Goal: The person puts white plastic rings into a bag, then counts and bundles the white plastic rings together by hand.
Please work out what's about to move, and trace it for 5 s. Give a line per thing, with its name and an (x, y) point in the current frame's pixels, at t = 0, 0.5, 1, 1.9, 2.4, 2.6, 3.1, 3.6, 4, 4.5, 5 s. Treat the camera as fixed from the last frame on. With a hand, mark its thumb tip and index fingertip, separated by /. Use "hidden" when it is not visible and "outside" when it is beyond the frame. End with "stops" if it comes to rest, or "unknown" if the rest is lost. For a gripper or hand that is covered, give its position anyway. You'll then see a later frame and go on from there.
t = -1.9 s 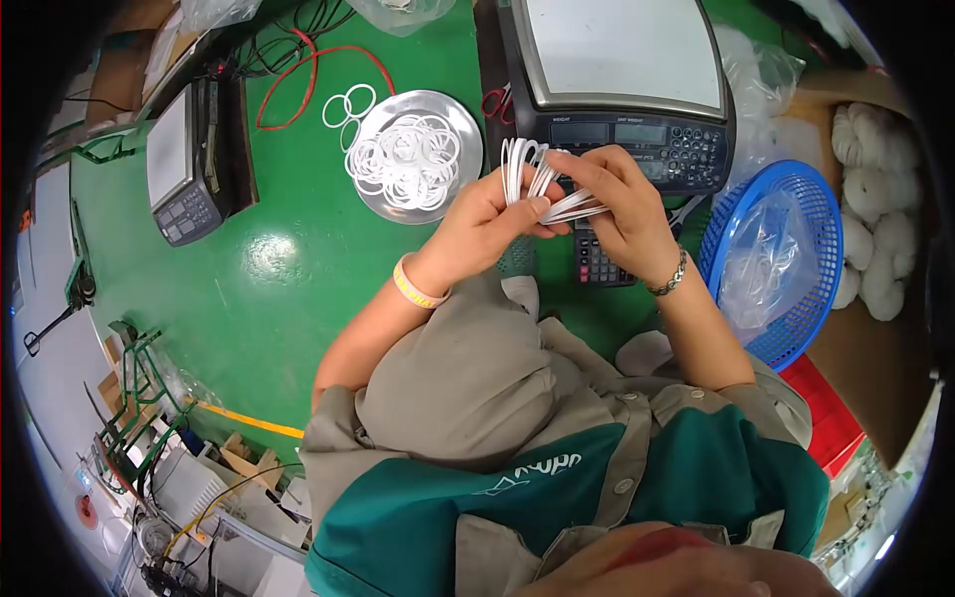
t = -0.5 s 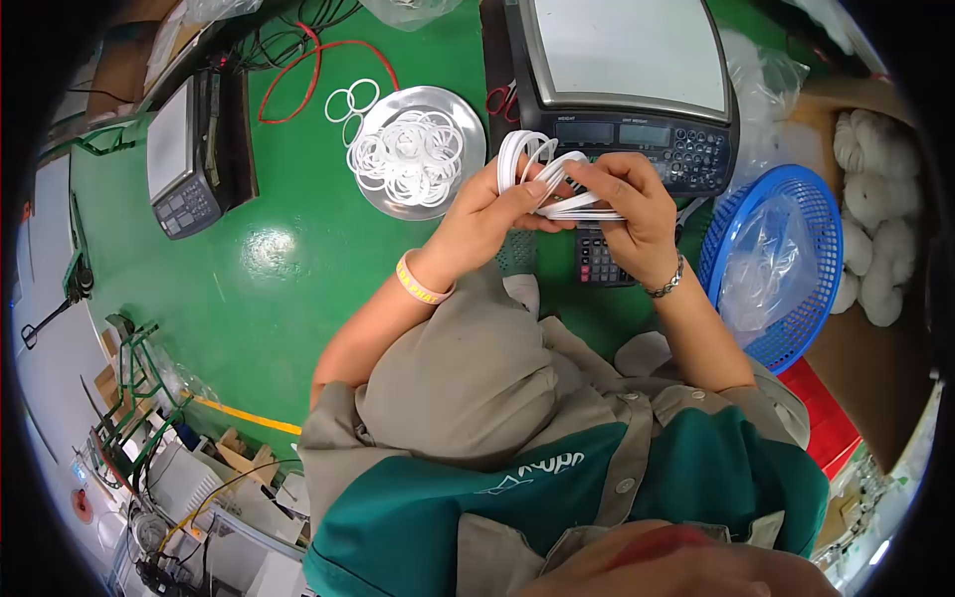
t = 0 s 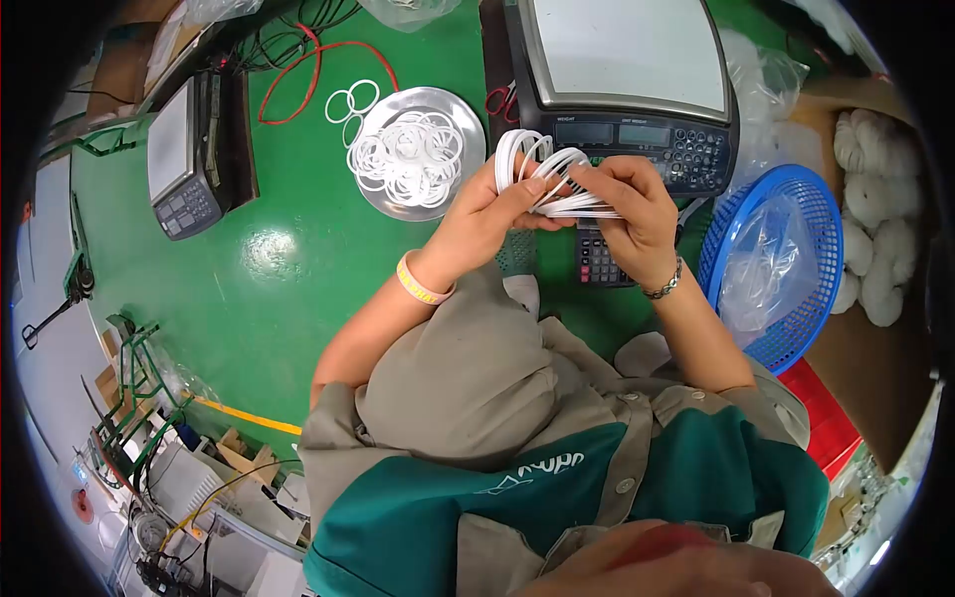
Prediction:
first bundle of white plastic rings: (549, 176) (549, 181) (549, 180) (557, 184) (557, 184) (557, 186) (560, 199) (556, 204) (556, 205) (557, 208) (559, 238)
left hand: (535, 178)/(550, 178) (547, 189)/(556, 191) (538, 180)/(549, 184) (543, 186)/(551, 188) (548, 199)/(570, 194) (549, 201)/(572, 200) (550, 212)/(575, 212) (550, 213)/(573, 209) (547, 215)/(571, 212) (550, 218)/(574, 214) (553, 244)/(572, 249)
right hand: (602, 206)/(578, 175) (586, 204)/(569, 162) (591, 202)/(573, 167) (586, 201)/(580, 172) (591, 197)/(590, 175) (595, 202)/(582, 172) (590, 206)/(568, 181) (585, 210)/(549, 190) (580, 212)/(555, 193) (580, 216)/(550, 196) (576, 230)/(558, 206)

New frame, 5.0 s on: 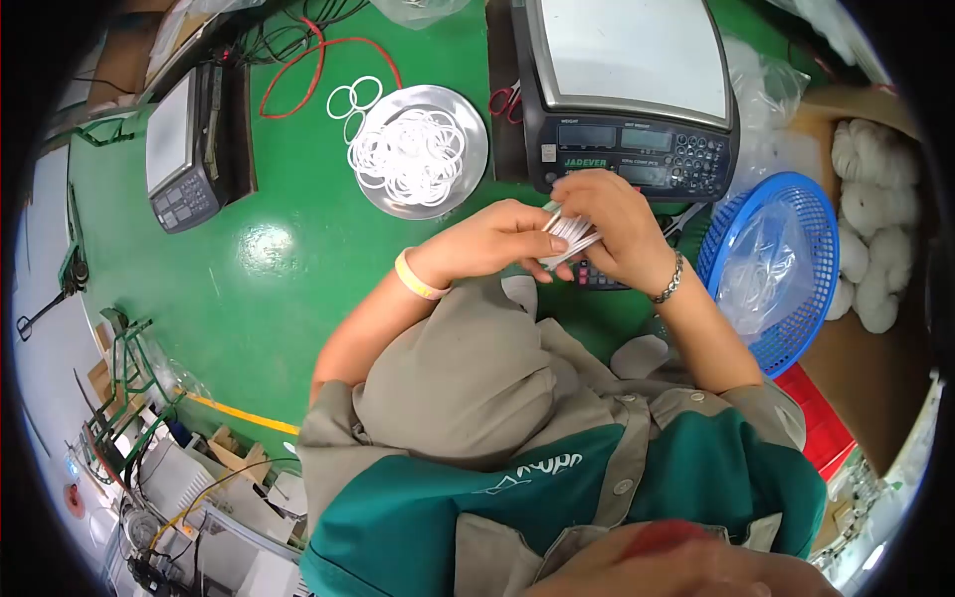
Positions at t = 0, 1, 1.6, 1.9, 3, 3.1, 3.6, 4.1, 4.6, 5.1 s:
first bundle of white plastic rings: (567, 237) (652, 60) (655, 40) stops
small bunch of white plastic rings: (354, 104) (353, 99) (341, 117) (328, 123) (669, 78) stops
second bundle of white plastic rings: hidden hidden hidden hidden hidden hidden (407, 131) (558, 183) (590, 182) (597, 176)
left hand: (559, 244)/(576, 250) (344, 121)/(346, 100) (349, 117)/(336, 116) (314, 118)/(316, 113) (407, 140)/(405, 121) (407, 132)/(400, 115) (404, 135)/(388, 107) (559, 206)/(563, 135) (580, 228)/(582, 206) (593, 208)/(605, 212)
right hand: (580, 231)/(565, 207) (667, 60)/(660, 17) (695, 87)/(686, 52) (698, 96)/(694, 66) (685, 68)/(691, 36) (687, 76)/(692, 44) (681, 130)/(684, 100) (576, 185)/(560, 162) (576, 152)/(579, 143) (572, 145)/(576, 123)

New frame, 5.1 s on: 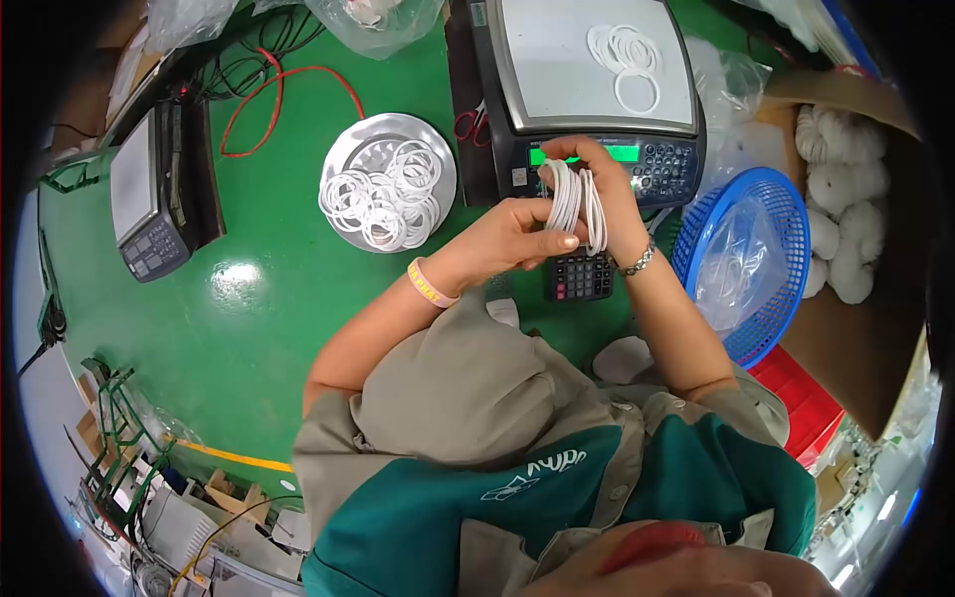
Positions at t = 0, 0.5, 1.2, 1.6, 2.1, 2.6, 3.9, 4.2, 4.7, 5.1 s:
second bundle of white plastic rings: (575, 206) (561, 205) (533, 192) (523, 190) (523, 191) (522, 187) (567, 221) (552, 206) (539, 208) (537, 209)
left hand: (575, 242)/(586, 242) (571, 249)/(583, 234) (561, 230)/(570, 227) (547, 210)/(548, 205) (546, 212)/(550, 212) (537, 207)/(545, 212) (532, 210)/(537, 197) (543, 215)/(543, 217) stops
right hand: (547, 174)/(549, 151) (551, 188)/(546, 162) (550, 184)/(547, 154) (578, 191)/(576, 176) (573, 197)/(565, 175) (571, 205)/(579, 193) (583, 230)/(579, 191) (588, 207)/(596, 186) (577, 205)/(585, 196) (573, 203)/(568, 178)

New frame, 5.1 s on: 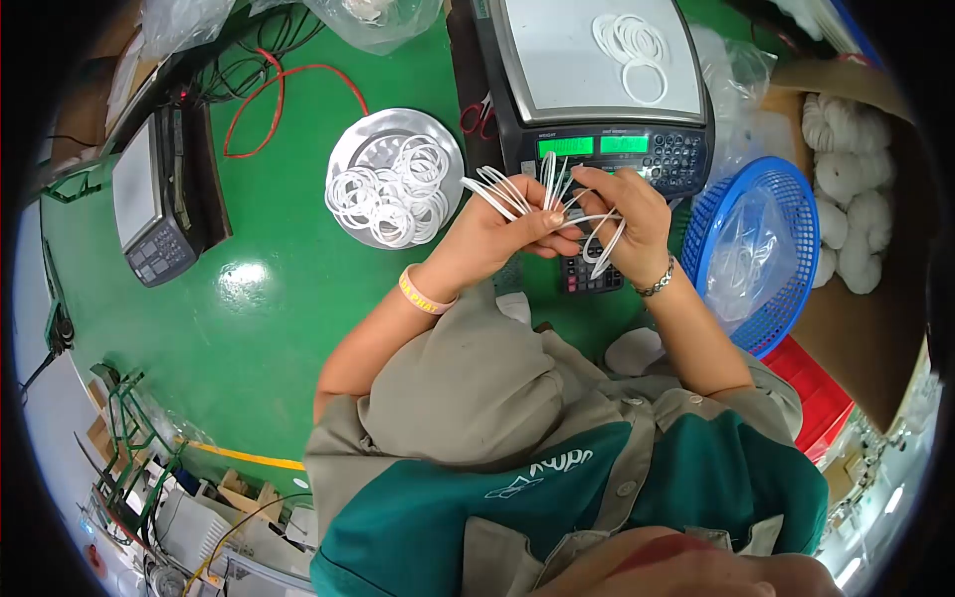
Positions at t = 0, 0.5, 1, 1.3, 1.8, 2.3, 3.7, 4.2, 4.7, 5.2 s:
second bundle of white plastic rings: (549, 203) (548, 204) (551, 209) (549, 209) (553, 205) (554, 214) (554, 247) (544, 248) (542, 256) (541, 263)
left hand: (557, 211)/(552, 214) (556, 214)/(552, 217) (553, 209)/(555, 221) (541, 198)/(553, 219) (539, 201)/(556, 216) (554, 217)/(567, 224) (561, 259)/(571, 274) (551, 262)/(559, 276) (544, 271)/(558, 282) (529, 285)/(556, 288)
right hand: (585, 196)/(580, 171) (593, 201)/(590, 186) (576, 202)/(568, 172) (579, 199)/(570, 174) (578, 203)/(574, 179) (580, 196)/(582, 177) (556, 242)/(535, 218) (545, 255)/(522, 224) (538, 259)/(514, 228) (538, 263)/(512, 235)

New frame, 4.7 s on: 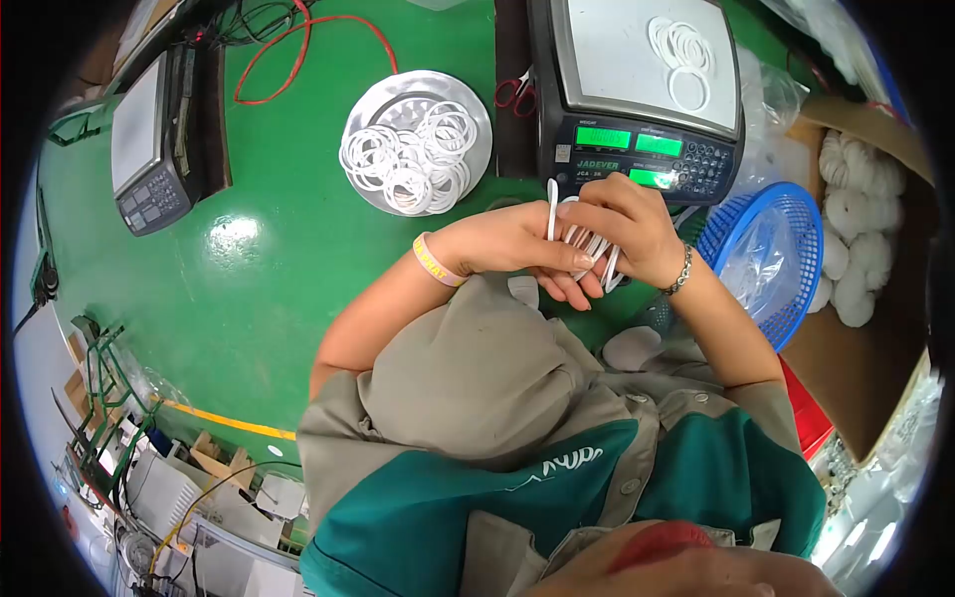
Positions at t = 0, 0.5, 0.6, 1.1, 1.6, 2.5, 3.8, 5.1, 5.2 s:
second bundle of white plastic rings: (585, 243) (582, 250) (583, 250) (581, 252) (589, 256) (631, 42) stops
thick bundle of white plastic rings: hidden hidden hidden hidden hidden hidden (386, 139) (452, 117) (527, 154)
left hand: (592, 259)/(599, 272) (574, 270)/(596, 277) (567, 273)/(598, 279) (556, 271)/(593, 282) (563, 269)/(590, 282) (344, 160)/(336, 139) (372, 140)/(366, 131) (446, 145)/(432, 83) (508, 176)/(517, 97)
right hand: (580, 245)/(566, 210) (579, 250)/(562, 217) (580, 250)/(563, 218) (580, 251)/(565, 222) (587, 240)/(567, 211) (650, 35)/outside (620, 206)/(611, 189) (534, 216)/(550, 131) (524, 193)/(551, 106)

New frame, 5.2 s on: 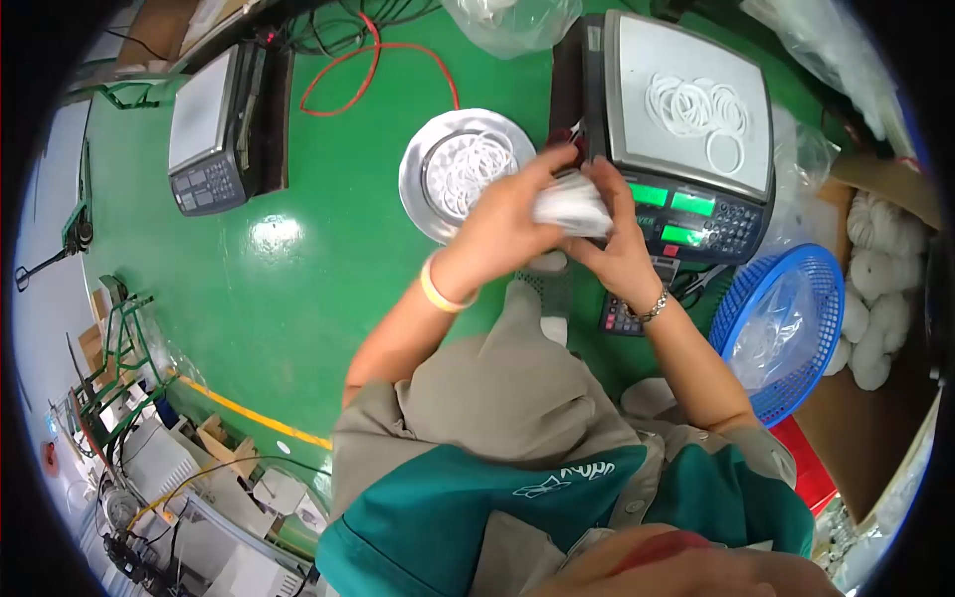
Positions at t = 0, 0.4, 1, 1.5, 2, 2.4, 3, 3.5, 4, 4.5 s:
thick bundle of white plastic rings: (571, 206) (615, 216) (615, 246) (611, 231) (610, 248) (602, 222) stops
left hand: (554, 224)/(568, 154) (614, 257)/(609, 194) (620, 265)/(637, 264) (629, 269)/(635, 264) (623, 295)/(630, 281) (623, 261)/(629, 252) (617, 247)/(613, 245) stops
right hand: (565, 241)/(597, 164) (634, 226)/(623, 197) (622, 239)/(615, 202) (628, 226)/(629, 201) (607, 238)/(605, 226) (640, 246)/(653, 202) (652, 249)/(657, 238) (645, 243)/(645, 217) (648, 242)/(656, 233) (646, 244)/(645, 220)

